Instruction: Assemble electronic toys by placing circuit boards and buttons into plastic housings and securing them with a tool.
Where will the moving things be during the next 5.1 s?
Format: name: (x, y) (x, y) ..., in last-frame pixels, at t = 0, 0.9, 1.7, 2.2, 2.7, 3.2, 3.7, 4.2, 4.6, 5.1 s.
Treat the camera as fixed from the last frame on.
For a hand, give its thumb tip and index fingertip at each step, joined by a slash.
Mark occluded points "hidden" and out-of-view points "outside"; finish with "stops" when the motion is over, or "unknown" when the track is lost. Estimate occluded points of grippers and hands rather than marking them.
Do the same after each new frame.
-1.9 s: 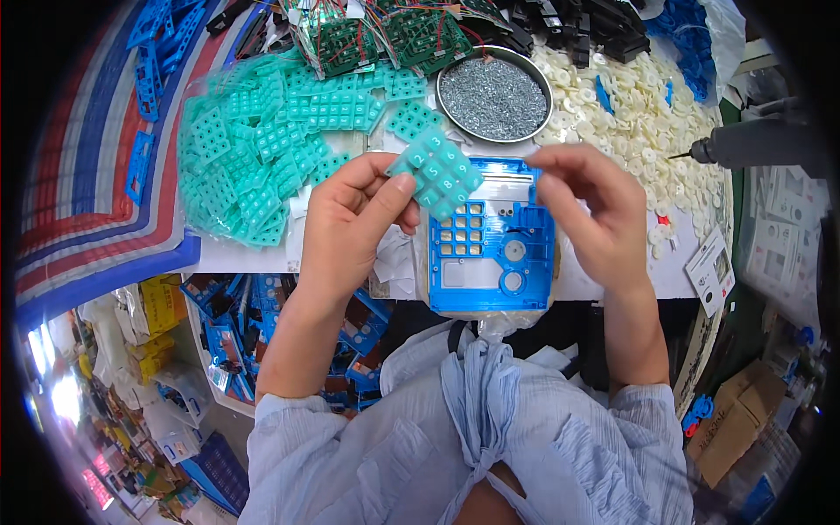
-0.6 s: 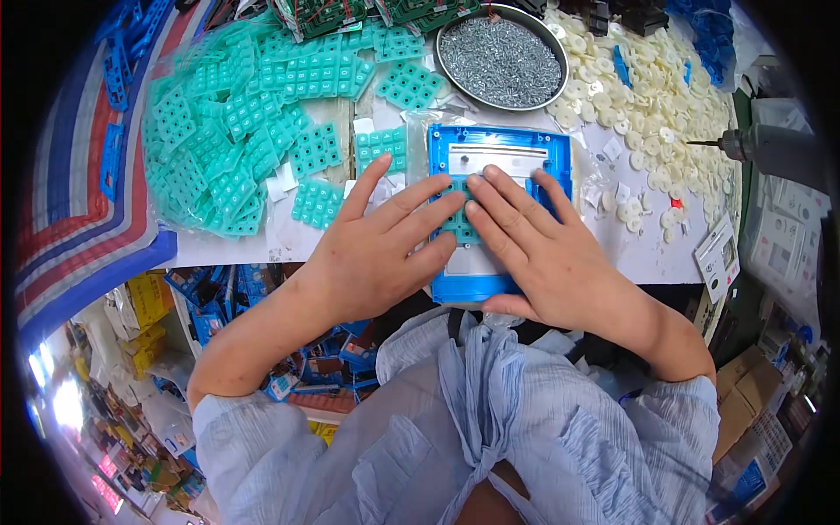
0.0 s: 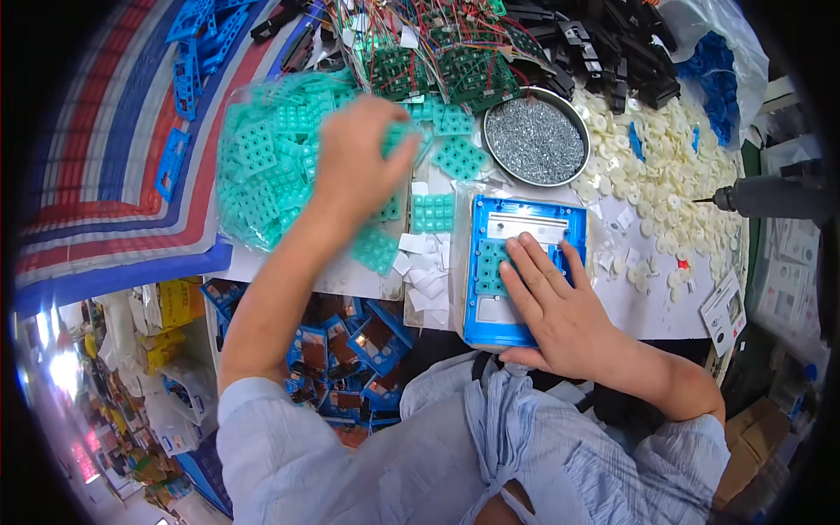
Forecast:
brown circuit board with wires: (395, 72) (345, 30) (273, 20) (456, 213) (420, 231) (391, 239) (389, 238) (390, 231) (387, 242) (458, 336)
left hand: (414, 154)/(400, 133) (344, 34)/(333, 51) (247, 33)/(279, 9) (422, 199)/(444, 179) (377, 210)/(405, 194) (354, 208)/(387, 217) (353, 207)/(395, 200) (347, 203)/(389, 195) (321, 219)/(385, 196) (430, 333)/(434, 309)
right hand: (507, 357)/(508, 269) (495, 194)/(479, 171) (503, 91)/(482, 104) (535, 180)/(502, 168) (513, 234)/(485, 229) (468, 262)/(438, 252) (446, 244)/(448, 232) (426, 247)/(430, 231) (435, 269)/(425, 292) (602, 408)/(595, 369)

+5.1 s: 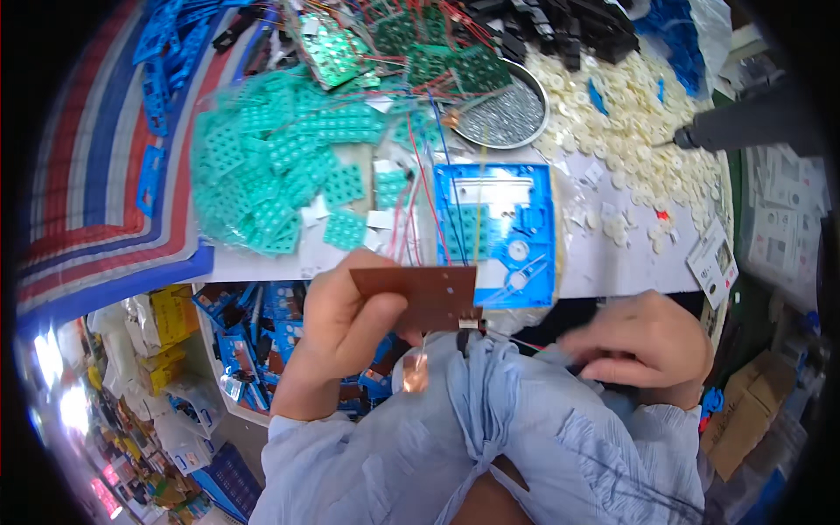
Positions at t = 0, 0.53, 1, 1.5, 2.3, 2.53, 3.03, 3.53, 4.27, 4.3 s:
brown circuit board with wires: (417, 297) (509, 339) (476, 246) (470, 235) (467, 229) stops
left hand: (388, 296)/(394, 276) (482, 349)/(494, 323) (458, 350)/(436, 265) (447, 364)/(457, 295) (458, 316)/(462, 259) (451, 307)/(459, 250) (418, 293)/(434, 246) (412, 288)/(428, 240) (403, 280)/(425, 238) (402, 279)/(425, 238)
right hand: (584, 358)/(570, 319) (499, 335)/(487, 309) (475, 233)/(472, 217) (467, 219)/(467, 196) (486, 285)/(481, 219) (480, 311)/(475, 245) (735, 318)/(740, 312) (713, 335)/(733, 335) (716, 330)/(741, 331) (716, 330)/(741, 330)

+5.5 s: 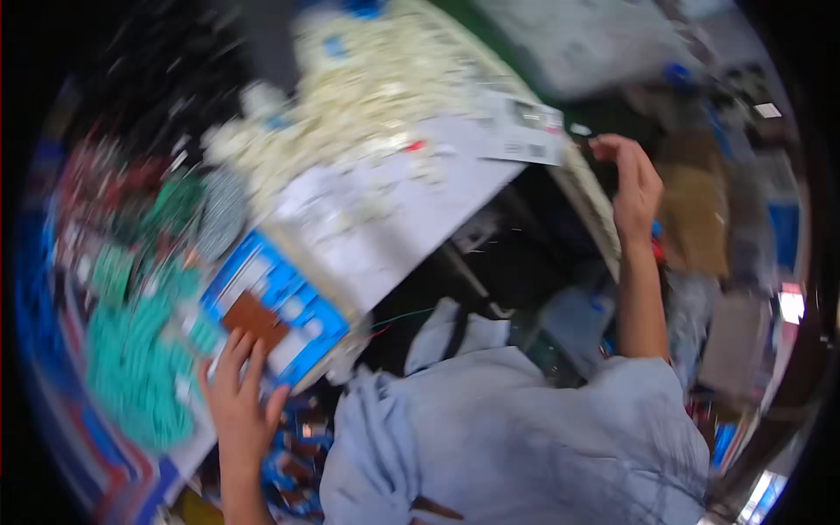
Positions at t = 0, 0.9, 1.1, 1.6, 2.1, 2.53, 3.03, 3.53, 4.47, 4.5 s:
dark gray electric screwdriver: (269, 39) (269, 39) (269, 39) (343, 5) (361, 176) (307, 226) (316, 192) (312, 185) (256, 253) (252, 260)
left hand: (281, 390)/(259, 343) (294, 377)/(272, 340) (238, 248)/(226, 245) (230, 173)/(228, 178) (273, 328)/(261, 330) (277, 336)/(267, 337) (265, 344)/(257, 356) (283, 349)/(277, 355) (281, 339)/(272, 335) (281, 337)/(272, 333)
right hand: (615, 151)/(596, 145) (328, 342)/(287, 304) outside (220, 86)/(182, 96) (198, 307)/(182, 265) (180, 402)/(170, 336) (183, 332)/(183, 291) (210, 317)/(201, 279) (177, 367)/(178, 316) (180, 375)/(179, 323)

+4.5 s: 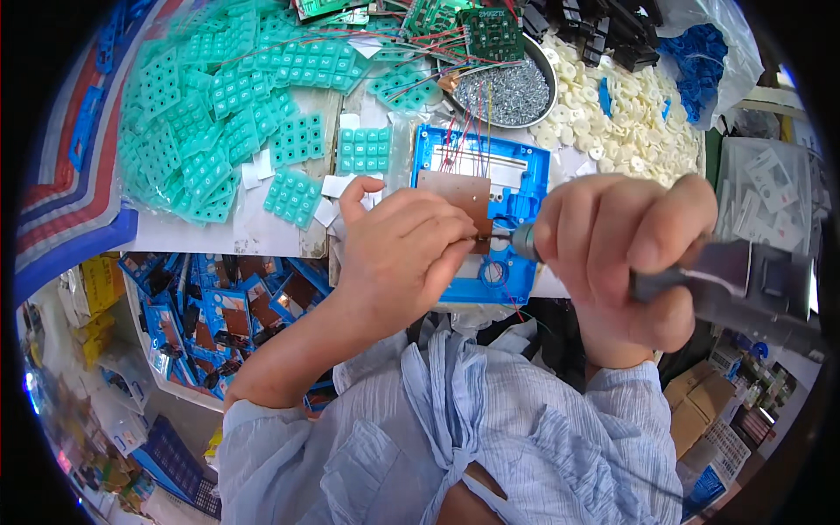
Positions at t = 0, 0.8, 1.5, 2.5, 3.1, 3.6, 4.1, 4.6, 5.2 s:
dark gray electric screwdriver: (689, 273) (726, 263) (639, 301) (615, 314) (595, 194) (740, 131) stops
left hand: (453, 246)/(464, 239) (516, 77)/(512, 77) (533, 60)/(525, 63) (437, 257)/(433, 243) (434, 269)/(422, 241) (420, 290)/(436, 281) (424, 263)/(436, 250) (431, 268)/(436, 271) (437, 274)/(436, 285)
right hand: (676, 328)/(643, 233) (719, 276)/(694, 225) (549, 336)/(540, 251) (581, 393)/(561, 281) (420, 209)/(443, 160) (751, 261)/(779, 191) (463, 278)/(460, 252) (474, 278)/(480, 271) (468, 289)/(459, 271)

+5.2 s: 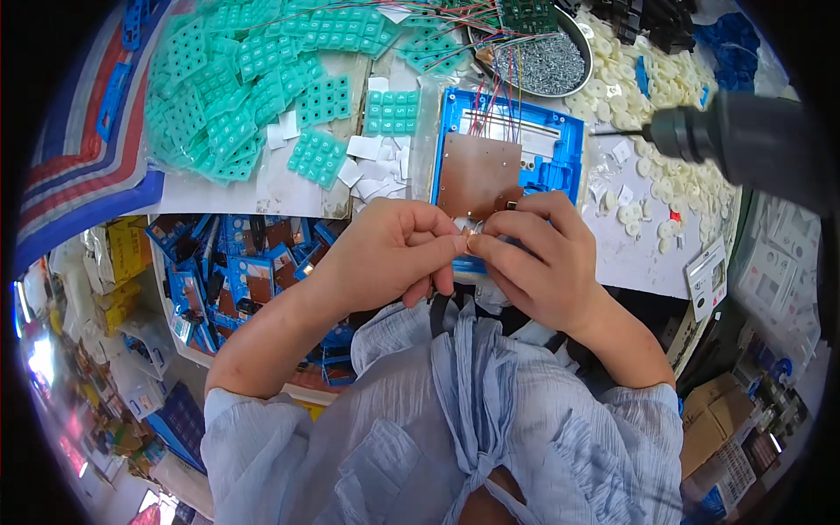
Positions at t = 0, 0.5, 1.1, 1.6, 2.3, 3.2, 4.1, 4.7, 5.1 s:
left hand: (461, 242)/(459, 255) (461, 243)/(459, 253) (450, 248)/(455, 251) (459, 259)/(460, 261) (478, 255)/(473, 249) (471, 249)/(467, 236) (454, 251)/(467, 246) (436, 263)/(452, 250) (444, 237)/(443, 225)
right hand: (493, 261)/(483, 239) (490, 258)/(493, 242) (488, 262)/(488, 246) (492, 270)/(494, 254) (490, 257)/(503, 252) (502, 251)/(504, 242) (495, 259)/(495, 238) (474, 286)/(479, 237) (468, 304)/(476, 241)

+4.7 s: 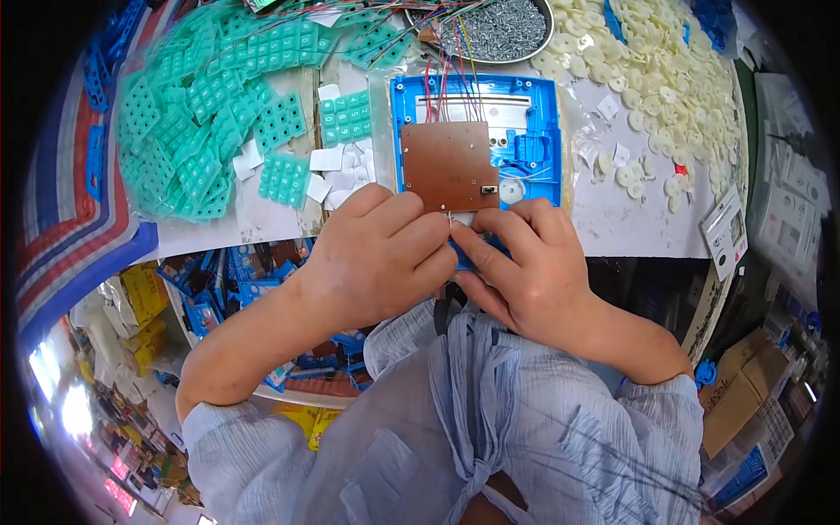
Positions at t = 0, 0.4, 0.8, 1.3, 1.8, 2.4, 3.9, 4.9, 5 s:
left hand: (422, 263)/(434, 249) (426, 235)/(420, 224) (375, 245)/(358, 241) (374, 265)/(364, 269) (364, 167)/(387, 178) (380, 171)/(391, 173) (496, 225)/(514, 222) (477, 275)/(493, 264) (476, 277)/(499, 267)
right hand: (469, 280)/(462, 230) (465, 300)/(461, 234) (472, 297)/(461, 229) (475, 291)/(453, 225) (462, 284)/(430, 216) (498, 297)/(462, 231) (535, 297)/(532, 275) (543, 267)/(540, 250) (542, 267)/(539, 249)

